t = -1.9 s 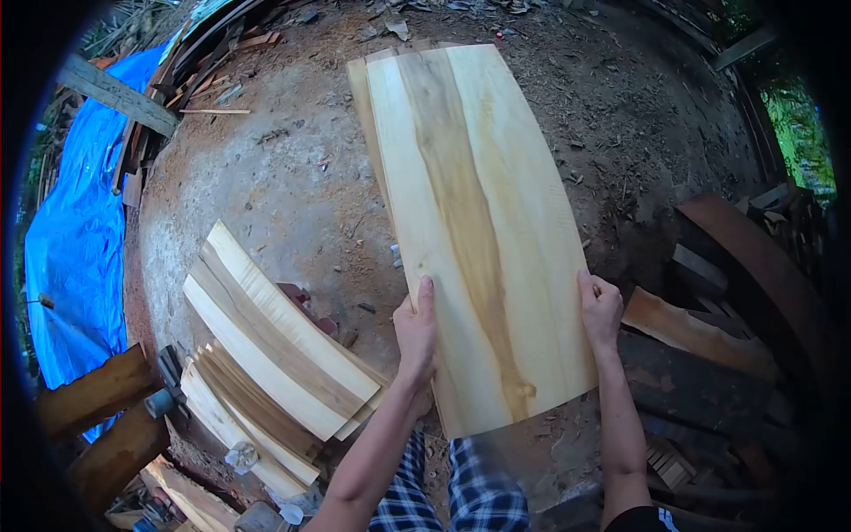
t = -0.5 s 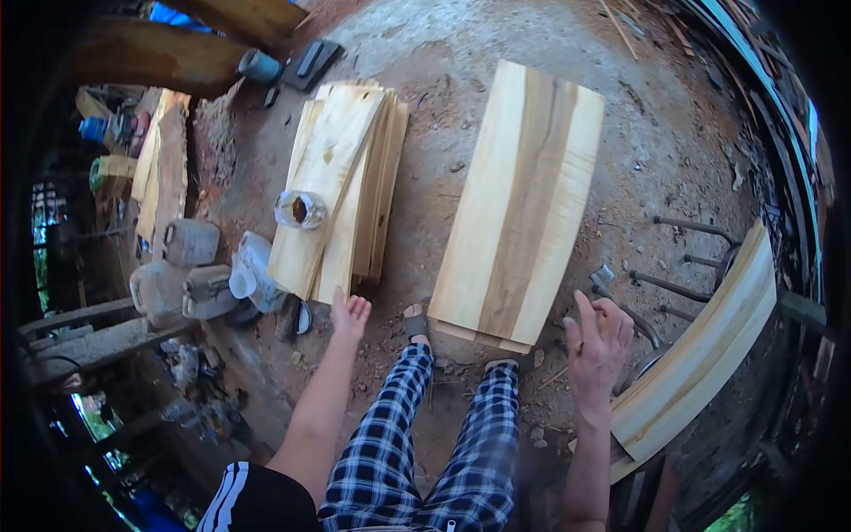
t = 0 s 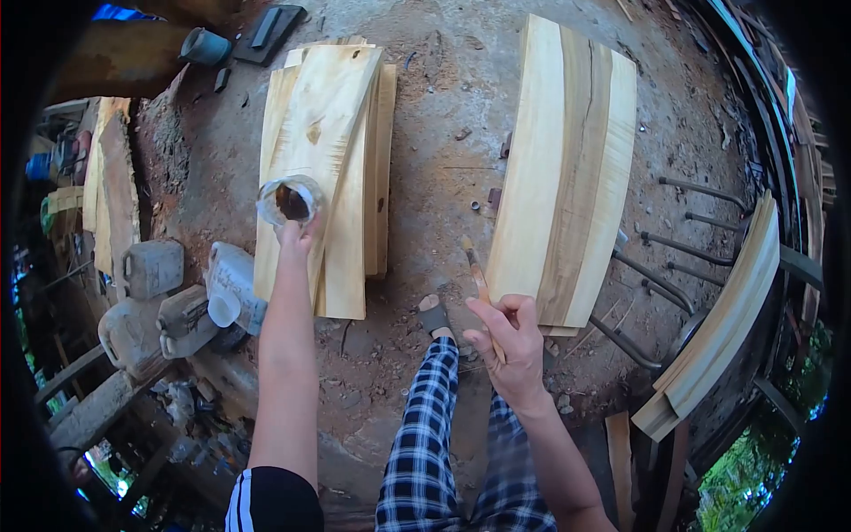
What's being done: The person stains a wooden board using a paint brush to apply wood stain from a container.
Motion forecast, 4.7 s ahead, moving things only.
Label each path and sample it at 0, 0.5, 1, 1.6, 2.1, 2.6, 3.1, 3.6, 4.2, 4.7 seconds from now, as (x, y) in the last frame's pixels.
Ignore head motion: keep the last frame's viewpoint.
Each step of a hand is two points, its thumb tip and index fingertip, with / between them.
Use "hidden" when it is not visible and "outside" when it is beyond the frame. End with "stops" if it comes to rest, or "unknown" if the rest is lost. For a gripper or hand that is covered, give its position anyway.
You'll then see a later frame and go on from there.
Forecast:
clear plastic container of wood stain: (291, 203) (590, 374) (677, 467) (659, 441) (667, 447) (690, 449) (691, 447) (662, 466) (655, 472) (662, 463)
wooden-handled paint brush: (479, 279) (658, 436) (702, 496) (711, 427) (712, 434) (773, 333) (768, 327) (708, 433) (709, 444) (715, 443)
left hand: (302, 214)/(298, 207) (559, 407)/(555, 346) (677, 473)/(675, 443) (650, 446)/(631, 433) (665, 452)/(627, 448) (676, 459)/(663, 441) (677, 465)/(662, 443) (648, 483)/(632, 467) (643, 486)/(629, 470) (651, 477)/(632, 465)
right hand: (462, 335)/(474, 303) (620, 438)/(632, 426) (691, 490)/(693, 483) (703, 418)/(704, 408) (700, 428)/(702, 418) (763, 327)/(764, 322) (767, 315)/(763, 309) (704, 419)/(700, 414) (704, 430)/(704, 430) (723, 456)/(739, 429)

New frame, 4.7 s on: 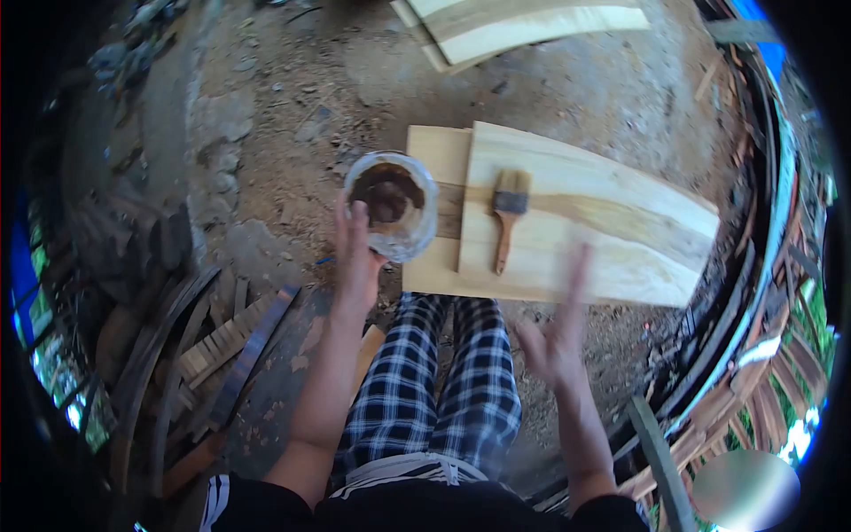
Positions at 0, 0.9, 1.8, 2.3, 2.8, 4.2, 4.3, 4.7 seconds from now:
clear plastic container of wood stain: (390, 203) (371, 224) (391, 232) (386, 227) (387, 221) (486, 239) (498, 240) (521, 236)
wooden-handled paint brush: (508, 213) (516, 215) (538, 249) (463, 244) (500, 250) (588, 299) (633, 305) (582, 297)
left hand: (357, 203)/(354, 188) (334, 227)/(353, 214) (380, 237)/(337, 216) (363, 229)/(333, 215) (363, 223)/(337, 211) (486, 252)/(440, 232) (501, 252)/(457, 231) (523, 250)/(481, 228)
right hand: (501, 324)/(573, 247) (522, 259)/(516, 252) (555, 289)/(557, 273) (471, 272)/(470, 255) (496, 280)/(499, 256) (588, 326)/(594, 312) (619, 332)/(626, 317) (586, 328)/(591, 311)

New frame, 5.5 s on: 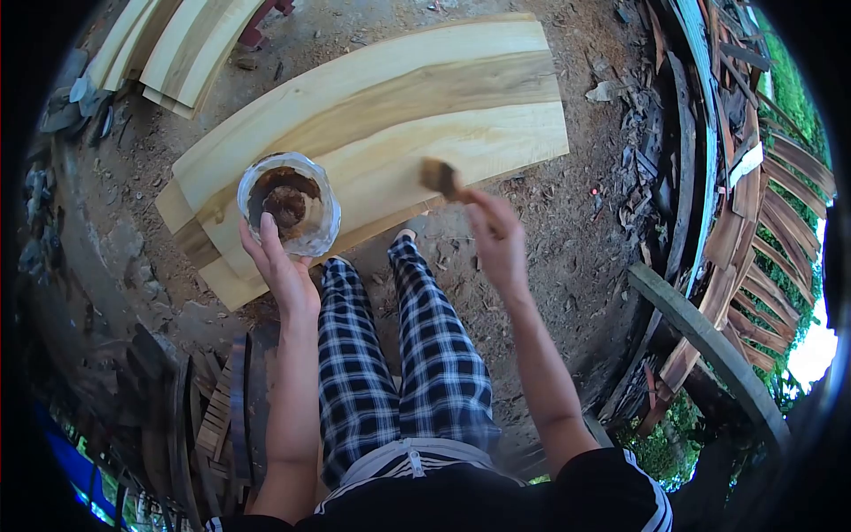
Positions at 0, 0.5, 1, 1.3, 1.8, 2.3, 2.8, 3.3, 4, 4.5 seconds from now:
clear plastic container of wood stain: (289, 203) (297, 198) (275, 201) (253, 215) (229, 257) (215, 262) (216, 270) (229, 251) (232, 257) (247, 219)
wooden-handled paint brush: (453, 188) (435, 195) (560, 145) (395, 174) (477, 131) (377, 158) (258, 225) (421, 110) (317, 130) (381, 70)
left hand: (262, 217)/(248, 213) (272, 211)/(254, 207) (256, 217)/(246, 216) (234, 233)/(235, 227) (210, 278)/(218, 266) (200, 283)/(200, 267) (190, 289)/(192, 271) (192, 283)/(221, 255) (194, 287)/(222, 256) (223, 235)/(223, 232)
right hand: (471, 209)/(468, 194) (446, 217)/(445, 194) (550, 163)/(555, 146) (411, 186)/(408, 166) (471, 151)/(472, 130) (391, 166)/(391, 152) (270, 227)/(265, 214) (413, 132)/(410, 115) (333, 138)/(336, 131) (379, 96)/(376, 75)

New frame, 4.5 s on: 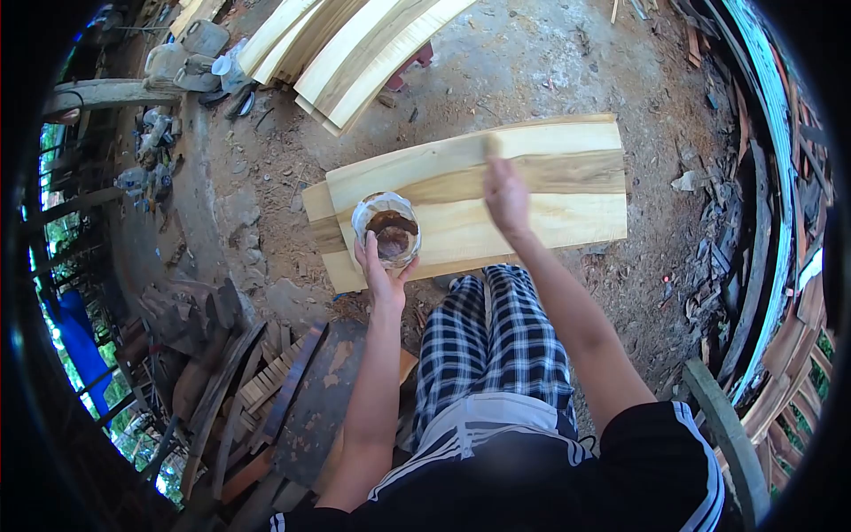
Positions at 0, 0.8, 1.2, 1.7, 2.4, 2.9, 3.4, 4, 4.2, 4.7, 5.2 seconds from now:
clear plastic container of wood stain: (386, 230) (411, 202) (396, 193) (436, 193) (454, 198) (453, 201) (465, 197) (479, 193) (487, 195) (504, 201) (468, 228)
wooden-handled paint brush: (493, 156) (422, 201) (503, 152) (579, 141) (575, 156) (635, 170) (583, 194) (550, 223) (628, 220) (564, 239) (557, 256)
left hand: (370, 234)/(363, 233) (415, 213)/(378, 186) (391, 196)/(357, 184) (431, 195)/(396, 189) (449, 200)/(412, 193) (449, 206)/(413, 200) unknown
right hand: (489, 173)/(489, 158) (423, 216)/(423, 204) (512, 156)/(512, 152) (571, 153)/(574, 136) (572, 173)/(573, 145) (634, 184)/(636, 173) (592, 205)/(590, 198) (560, 234)/(558, 224) (631, 234)/(632, 224) (574, 251)/(571, 242) (558, 270)/(562, 255)

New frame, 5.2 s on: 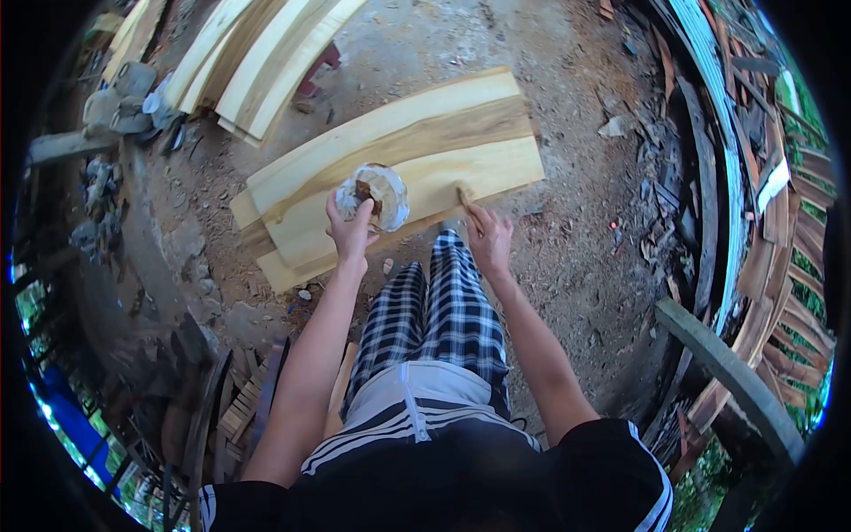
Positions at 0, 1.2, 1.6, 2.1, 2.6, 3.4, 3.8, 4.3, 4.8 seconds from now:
clear plastic container of wood stain: (372, 197) (323, 243) (320, 244) (312, 249) (311, 249) (313, 237) (309, 239) (302, 240) (271, 260)
wooden-handled paint brush: (468, 206) (538, 174) (401, 199) (485, 161) (457, 151) (483, 110) (455, 108) (469, 97) (370, 129)
left hand: (371, 203)/(336, 194) (320, 252)/(294, 253) (314, 252)/(291, 256) (308, 260)/(288, 264) (305, 260)/(288, 265) (307, 247)/(291, 252) (304, 249)/(289, 257) (295, 250)/(283, 257) (263, 268)/(254, 271)
right hand: (472, 220)/(473, 204) (533, 186)/(540, 170) (411, 203)/(408, 195) (476, 175)/(476, 166) (472, 155)/(467, 150) (493, 118)/(489, 111) (451, 124)/(446, 114) (481, 98)/(478, 93) (362, 143)/(361, 139)

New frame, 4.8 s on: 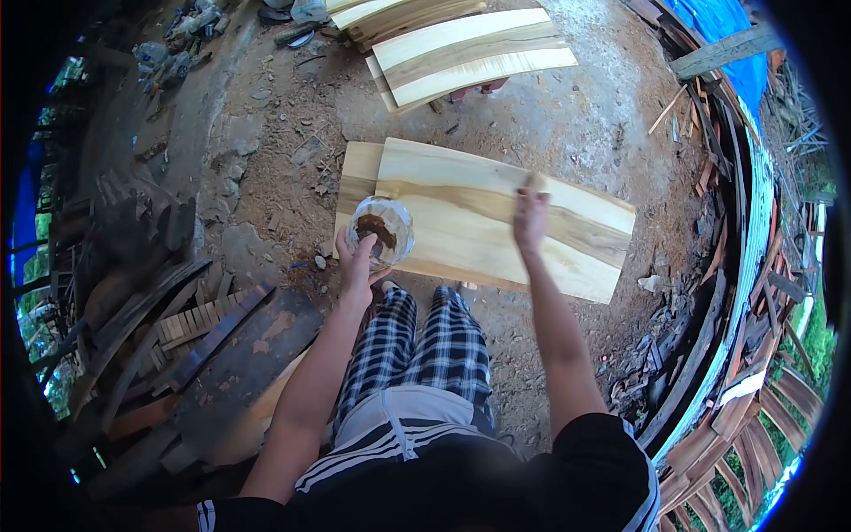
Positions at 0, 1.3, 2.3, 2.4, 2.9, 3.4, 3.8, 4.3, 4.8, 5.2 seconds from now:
clear plastic container of wood stain: (380, 231) (338, 232) (383, 247) (387, 250) (414, 255) (437, 264) (425, 260) (356, 217) (244, 183) (256, 122)
wooden-handled paint brush: (533, 189) (447, 207) (552, 281) (552, 289) (503, 280) (515, 283) (606, 302) (394, 250) (335, 163) (349, 104)
left hand: (374, 235)/(348, 227) (327, 237)/(310, 222) (373, 254)/(356, 235) (380, 257)/(360, 235) (410, 265)/(383, 238) (433, 272)/(403, 242) (419, 266)/(391, 238) (344, 224)/(328, 206) (233, 186)/(231, 183) (242, 124)/(246, 120)
right hand: (521, 194)/(519, 190) (451, 215)/(449, 208) (541, 282)/(542, 277) (537, 291)/(539, 285) (503, 291)/(501, 284) (513, 300)/(513, 292) (599, 307)/(601, 300) (397, 262)/(396, 257) (335, 169)/(336, 166) (363, 105)/(358, 106)

